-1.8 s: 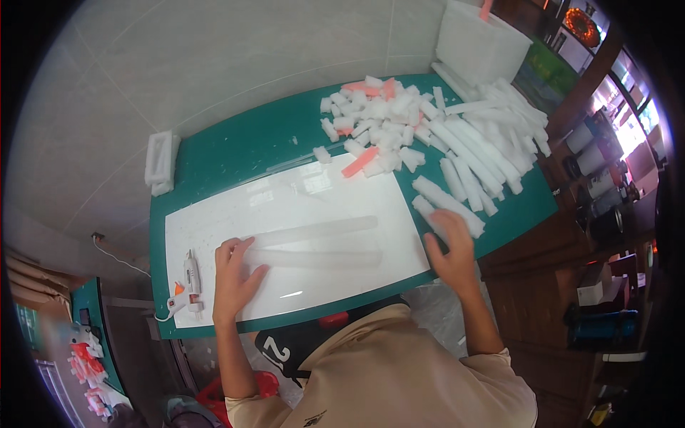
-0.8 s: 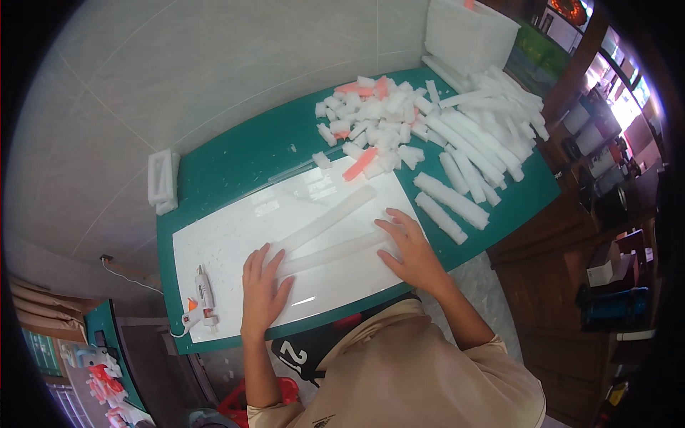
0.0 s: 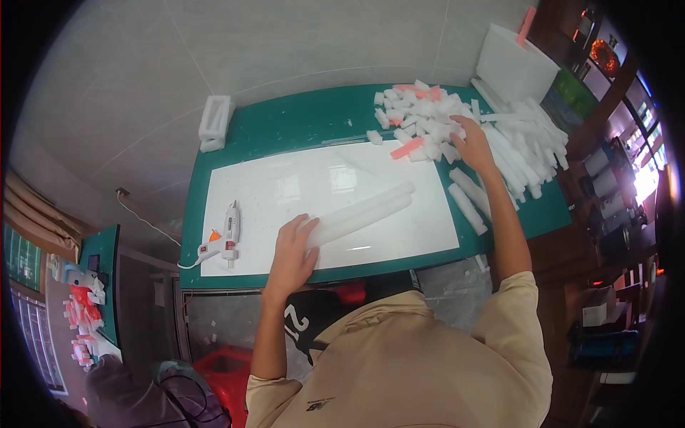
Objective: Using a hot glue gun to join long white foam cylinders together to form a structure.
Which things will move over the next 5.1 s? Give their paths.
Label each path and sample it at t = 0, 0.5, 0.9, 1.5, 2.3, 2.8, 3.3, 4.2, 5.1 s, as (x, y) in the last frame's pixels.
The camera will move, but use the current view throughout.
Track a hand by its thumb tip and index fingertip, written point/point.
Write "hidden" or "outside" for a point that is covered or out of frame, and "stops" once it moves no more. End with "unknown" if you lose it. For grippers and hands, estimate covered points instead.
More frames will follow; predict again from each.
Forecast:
long white foam strip: (361, 205) (354, 208) (357, 209) (349, 212) (321, 193) (329, 191) (336, 193) (328, 198) (320, 191)
long white foam strip: (364, 219) (358, 219) (360, 221) (353, 219) (349, 208) (354, 210) (359, 211) (352, 221) (349, 227)
short white foam block: hidden hidden (432, 122) (438, 153) (404, 173) (402, 163) stops
left hand: (314, 250)/(314, 221) (318, 256)/(313, 236) (318, 258)/(314, 238) (314, 253)/(308, 236) (281, 234)/(276, 216) (299, 241)/(300, 213) (307, 246)/(305, 220) (308, 258)/(301, 247) (271, 246)/(265, 238)
right hand: (454, 135)/(453, 120) (454, 152)/(454, 134) (430, 131)/(433, 118) (441, 158)/(436, 144) (407, 182)/(400, 168) (402, 173)/(402, 156) (406, 169)/(403, 158) (409, 174)/(405, 162) (406, 175)/(406, 159)

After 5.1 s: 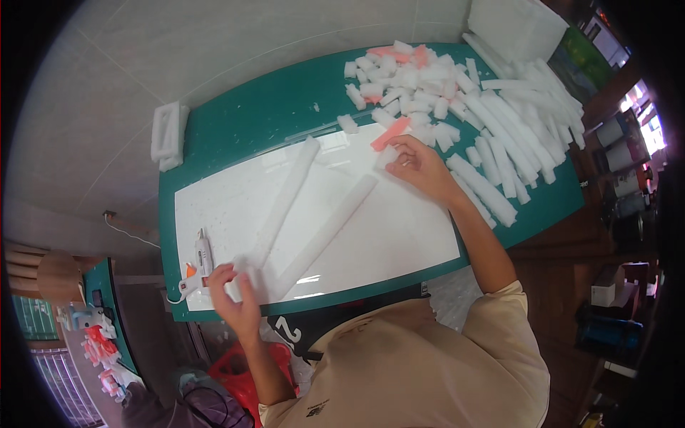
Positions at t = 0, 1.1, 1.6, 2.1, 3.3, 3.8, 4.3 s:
long white foam strip: (287, 198) (287, 198) (287, 198) (285, 206) (263, 201) (230, 224) (230, 224)
white hot glue gun: (202, 260) (211, 264) (184, 202) (211, 167) (214, 179) (242, 198) (253, 201)
short white foam block: (386, 157) (391, 162) (379, 163) (332, 176) (324, 179) (313, 155) (304, 170)
left hand: (245, 277)/(235, 270) (200, 291)/(196, 271) (193, 222)/(182, 215) (215, 188)/(206, 181) (214, 200)/(209, 190) (238, 218)/(234, 215) (248, 224)/(250, 217)
right hand: (387, 170)/(385, 148) (394, 176)/(393, 155) (384, 173)/(378, 150) (344, 184)/(326, 171) (332, 183)/(323, 176) (319, 156)/(313, 144) (306, 174)/(301, 161)

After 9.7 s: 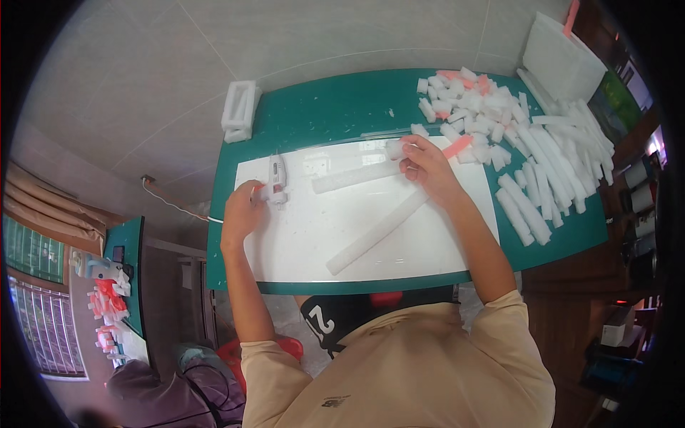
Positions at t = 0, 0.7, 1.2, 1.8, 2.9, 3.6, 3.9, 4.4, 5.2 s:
long white foam strip: (362, 174) (358, 153) (377, 149) (379, 148) (378, 147) (383, 146) (381, 146) (379, 146) (374, 143)
short white foam block: (396, 150) (387, 158) (385, 172) stops
small white foam offcut: (420, 131) (402, 115) (383, 116) stops
left hand: (259, 204)/(260, 184) (328, 191)/(321, 171) (360, 193)/(364, 169) (367, 193)/(369, 169) (367, 195)/(366, 163) (261, 210)/(268, 214) (287, 212)/(289, 216) (332, 188)/(332, 182) (372, 194)/(372, 173)
right hand: (406, 147)/(398, 142) (397, 161)/(388, 154) (390, 182)/(386, 163) (388, 186)/(389, 165) (390, 189)/(387, 173) (385, 190)/(384, 175) (385, 187)/(382, 172) stops

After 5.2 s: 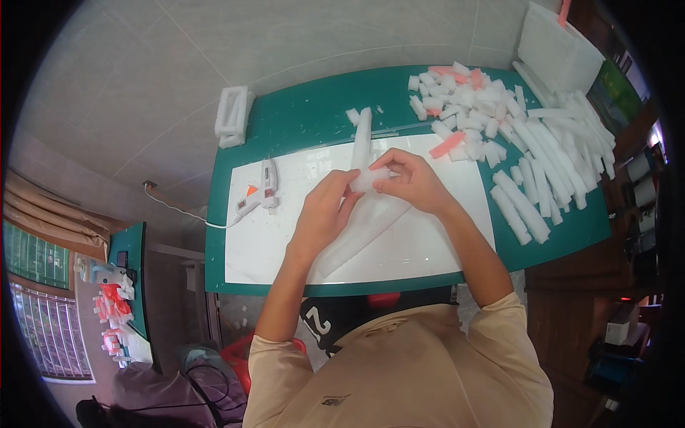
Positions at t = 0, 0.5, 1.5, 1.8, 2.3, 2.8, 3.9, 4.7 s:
long white foam strip: (362, 144) (361, 148) (362, 146) (358, 147) (350, 144) (356, 129) (392, 169) (275, 217)
short white foam block: (371, 178) (370, 183) (371, 183) (372, 182) (373, 186) (387, 209) (306, 193) (221, 265)
left hand: (360, 196)/(358, 175) (357, 200)/(357, 178) (357, 199)/(353, 177) (357, 198)/(356, 178) (357, 204)/(357, 185) (362, 223)/(365, 210) (320, 212)/(319, 197) (233, 271)/(227, 260)
right hand: (376, 187)/(374, 172) (374, 191)/(371, 177) (374, 191)/(373, 176) (376, 190)/(374, 173) (379, 195)/(375, 177) (393, 221)/(388, 197) (449, 206)/(447, 177) (547, 196)/(545, 184)

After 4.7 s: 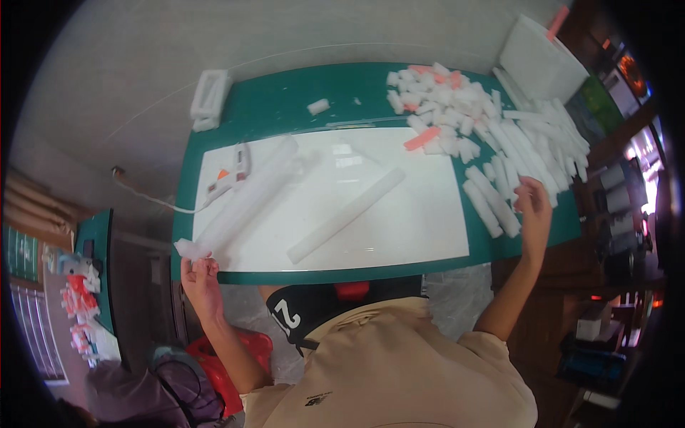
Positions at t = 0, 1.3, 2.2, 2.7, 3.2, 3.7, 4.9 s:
long white foam strip: (246, 199) (306, 191) (321, 194) (311, 197) stops
white hot glue gun: (239, 167) (239, 167) (239, 167) (239, 167) (240, 169) (236, 135) (271, 152)
short white foam block: (188, 250) (248, 209) (256, 227) stops
short white foam block: (489, 171) (489, 171) (492, 159) (498, 163) (407, 145) (370, 140) (325, 150)
left hand: (200, 259)/(193, 248) (260, 232)/(252, 224) (258, 248)/(245, 227) (201, 232)/(196, 220) (227, 189)/(232, 170) (236, 155)/(238, 150) (263, 170)/(271, 166)
right hand: (520, 190)/(518, 179) (513, 177)/(514, 164) (497, 169)/(500, 164) (502, 174)/(497, 153) (411, 159)/(402, 131) (373, 152)/(366, 138) (338, 164)/(337, 147)

